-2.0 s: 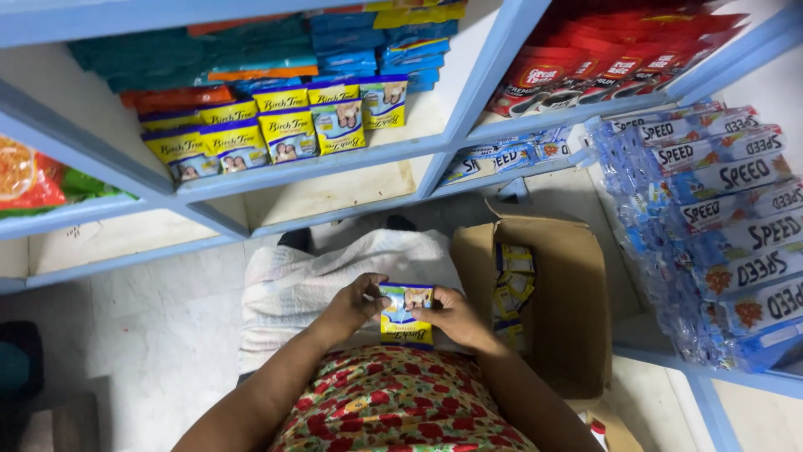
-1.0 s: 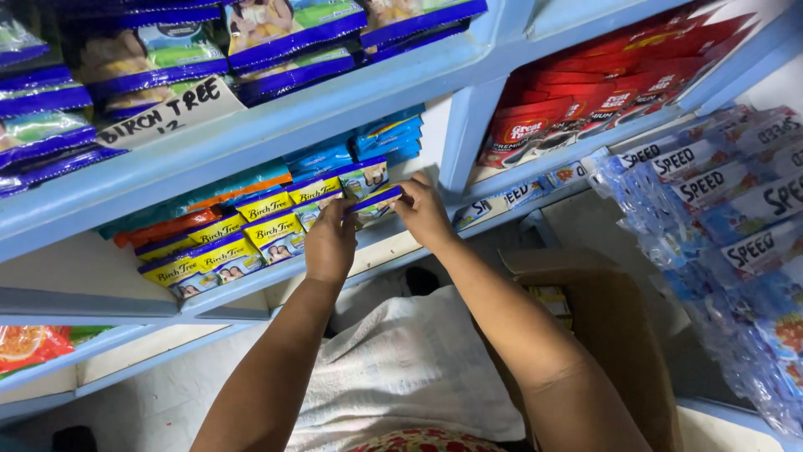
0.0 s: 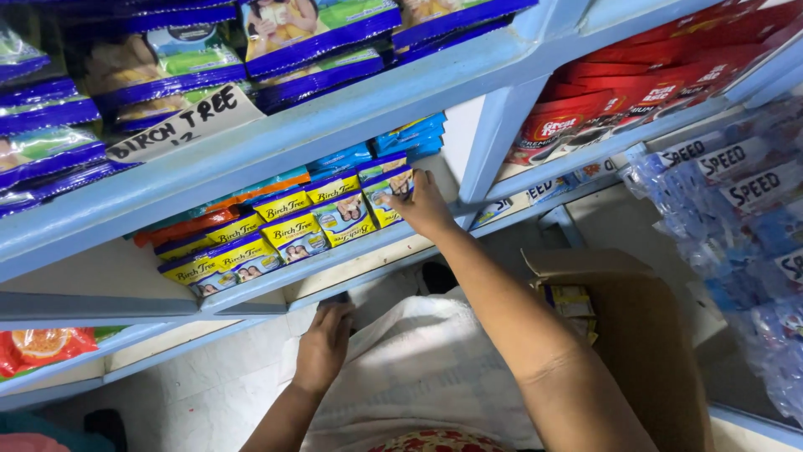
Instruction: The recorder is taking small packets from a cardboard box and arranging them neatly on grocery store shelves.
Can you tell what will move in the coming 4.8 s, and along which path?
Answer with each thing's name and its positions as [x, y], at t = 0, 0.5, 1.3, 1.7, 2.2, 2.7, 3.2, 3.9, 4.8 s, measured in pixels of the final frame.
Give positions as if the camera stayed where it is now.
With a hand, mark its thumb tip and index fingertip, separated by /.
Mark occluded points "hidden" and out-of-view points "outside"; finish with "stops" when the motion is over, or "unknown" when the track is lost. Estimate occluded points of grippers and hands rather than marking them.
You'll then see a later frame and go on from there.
yellow Birch Tree milk packet: [389, 197] [390, 194] [413, 185] stops
yellow Birch Tree milk packet: hidden hidden hidden [582, 351] [580, 350] [578, 327] [576, 297] [456, 390] [439, 410]
left hand: [347, 323]/[350, 304] [339, 354]/[344, 339] [345, 348]/[351, 336] [371, 338]/[375, 329] [385, 332]/[388, 324] [379, 338]/[384, 330] [378, 352]/[384, 338] [377, 369]/[378, 352] [412, 395]/[414, 366]
right hand: [384, 200]/[410, 177] [386, 200]/[413, 174] [554, 303]/[563, 286] [612, 340]/[616, 331] [588, 326]/[591, 318] [561, 324]/[563, 314] [582, 341]/[579, 329] [479, 362]/[473, 356] [446, 387]/[436, 377]

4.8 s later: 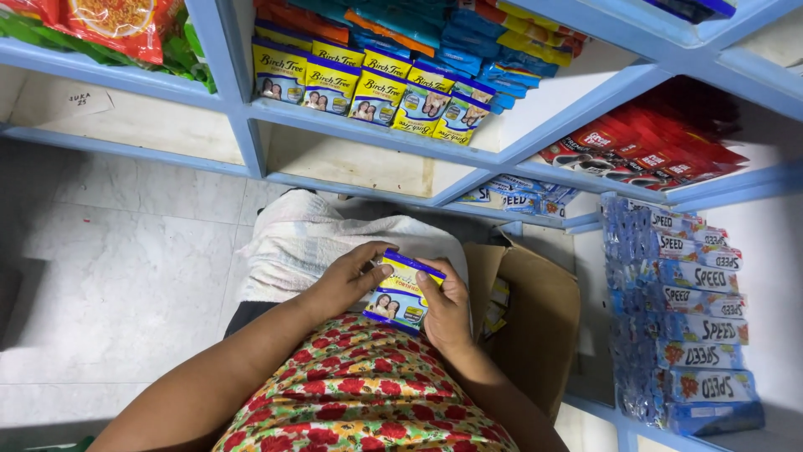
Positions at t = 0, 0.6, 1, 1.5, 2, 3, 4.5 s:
yellow Birch Tree milk packet: [403, 293] [398, 290] [414, 283] [411, 278] [512, 177] [504, 129] [513, 136]
left hand: [388, 269]/[394, 253] [388, 262]/[392, 260] [397, 283]/[400, 262] [390, 278]/[389, 261] [377, 282]/[381, 266] [366, 282]/[373, 272] [364, 285]/[370, 278]
right hand: [421, 274]/[413, 266] [423, 273]/[416, 271] [438, 265]/[432, 261] [410, 297]/[411, 284] [497, 194]/[505, 204] [481, 152]/[483, 156] [483, 168]/[488, 146]

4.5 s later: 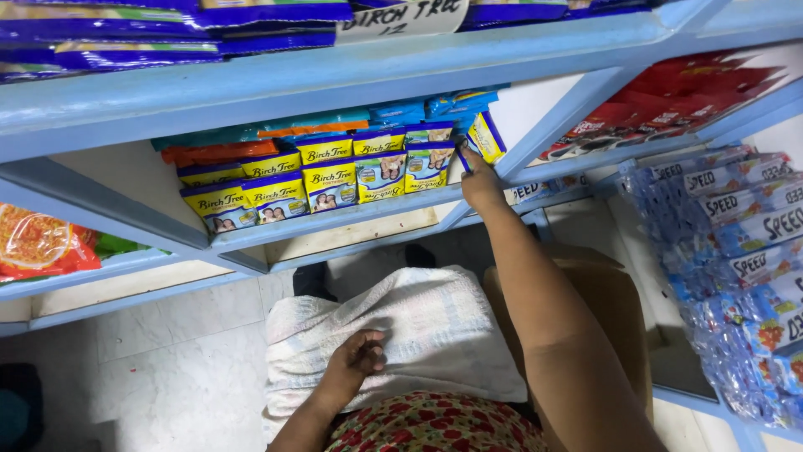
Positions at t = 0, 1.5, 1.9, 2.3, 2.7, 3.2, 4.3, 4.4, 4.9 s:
yellow Birch Tree twin packet: hidden [537, 321] [537, 321] [530, 322] [514, 339] [508, 334] [425, 319] [426, 321] [448, 355]
left hand: [378, 352]/[384, 340] [395, 360]/[394, 347] [404, 354]/[402, 343] [408, 353]/[403, 345] [400, 350]/[397, 341] [420, 363]/[427, 336] [397, 333]/[401, 306] [386, 332]/[379, 297] [431, 388]/[435, 340]
right hand: [466, 173]/[463, 147] [524, 343]/[537, 334] [516, 336]/[522, 329] [508, 335]/[509, 331] [527, 334]/[523, 330] [552, 361]/[550, 358] [461, 362]/[455, 349] [463, 365]/[456, 348] [464, 367]/[468, 364]

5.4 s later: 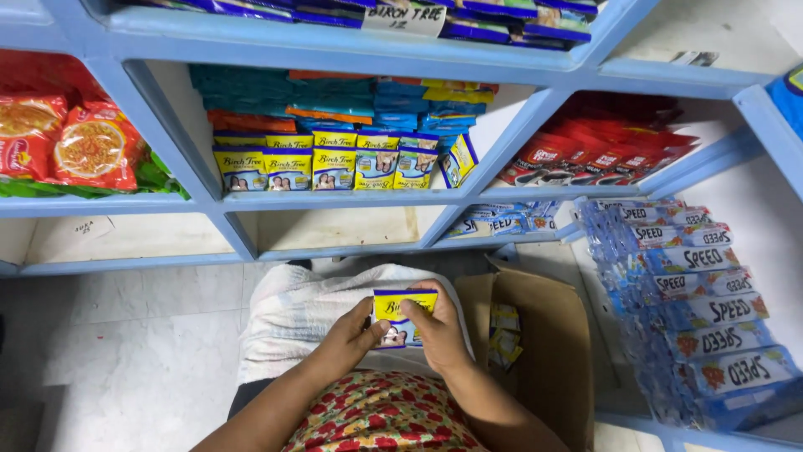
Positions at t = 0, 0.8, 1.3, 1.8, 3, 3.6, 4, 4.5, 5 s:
yellow Birch Tree twin packet: [404, 318] [398, 330] [405, 341] [402, 340] [450, 190] [445, 176] [438, 174] stops
left hand: [388, 324]/[391, 310] [392, 317]/[393, 301] [390, 319]/[391, 314] [381, 323]/[383, 319] [431, 180]/[443, 174] [375, 275]/[388, 265] [322, 343]/[333, 335] [303, 336]/[314, 325] [322, 335]/[331, 329]
right hand: [403, 304]/[405, 292] [408, 312]/[409, 311] [416, 312]/[414, 315] [402, 356]/[403, 331] [437, 209]/[449, 202] [426, 198]/[450, 188] [420, 196]/[440, 188] [504, 305]/[508, 297] [490, 365]/[503, 355]

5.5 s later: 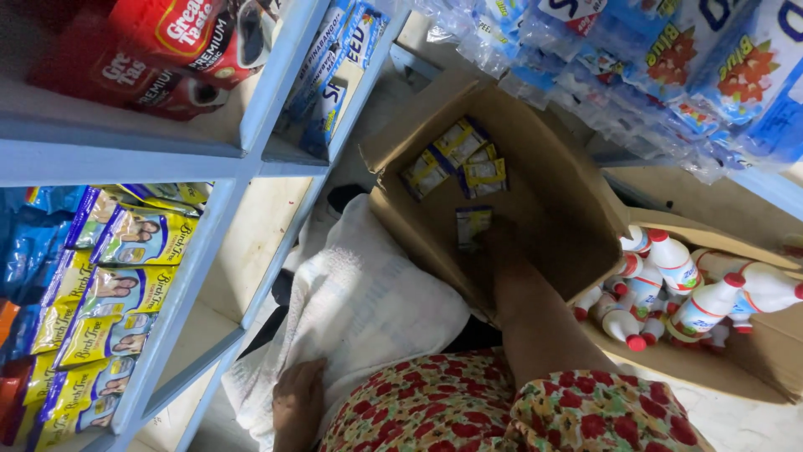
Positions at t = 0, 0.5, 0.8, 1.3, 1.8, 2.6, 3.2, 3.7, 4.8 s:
yellow Birch Tree milk packet: [473, 227] [458, 217] [438, 263] outside outside [253, 272] [147, 256] [141, 238] [152, 218]
left hand: [319, 375]/[320, 364] [339, 388]/[342, 376] [335, 410]/[332, 390] outside outside [324, 438]/[322, 421] [350, 425]/[346, 408] [355, 428]/[350, 411] [356, 406]/[354, 390]
right hand: [479, 226]/[485, 204] [473, 222]/[470, 200] [459, 220]/[448, 213] outside/[336, 445] [352, 430]/[362, 427] [303, 230]/[307, 230] [231, 229]/[232, 231] [212, 226]/[207, 222] [515, 183]/[515, 174]

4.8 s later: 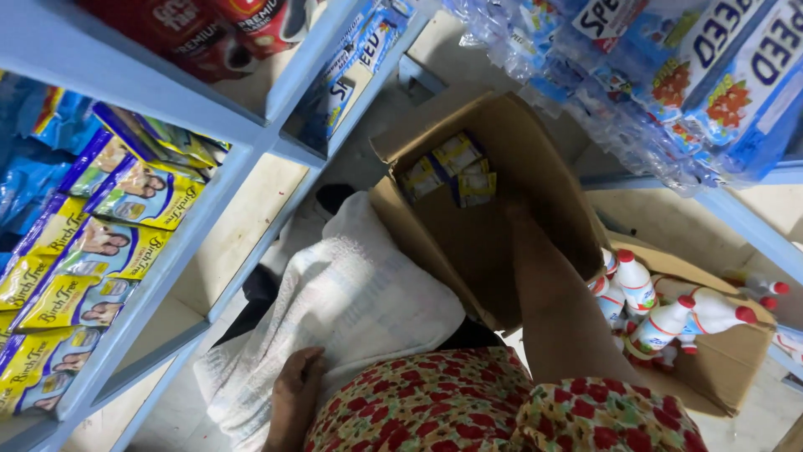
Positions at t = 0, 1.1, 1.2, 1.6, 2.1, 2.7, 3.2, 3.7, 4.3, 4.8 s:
yellow Birch Tree milk packet: [476, 188] [437, 208] [428, 209] [336, 320] [290, 355] [272, 372] [267, 379] [215, 334] [131, 263] [137, 264]
left hand: [318, 365]/[317, 352] [325, 349]/[329, 338] [327, 347]/[330, 334] [333, 374]/[312, 342] [297, 379]/[296, 360] [258, 397]/[272, 372] [244, 402]/[257, 386] [206, 371]/[200, 362] [122, 299]/[114, 294] [128, 290]/[116, 283]
right hand: [486, 177]/[487, 169] [462, 198]/[461, 192] [452, 202]/[452, 199] [366, 284]/[362, 286] [306, 340]/[300, 325] [284, 359]/[286, 358] [277, 362]/[282, 360] [232, 311]/[234, 312] [162, 255]/[160, 245] [152, 258]/[138, 248]

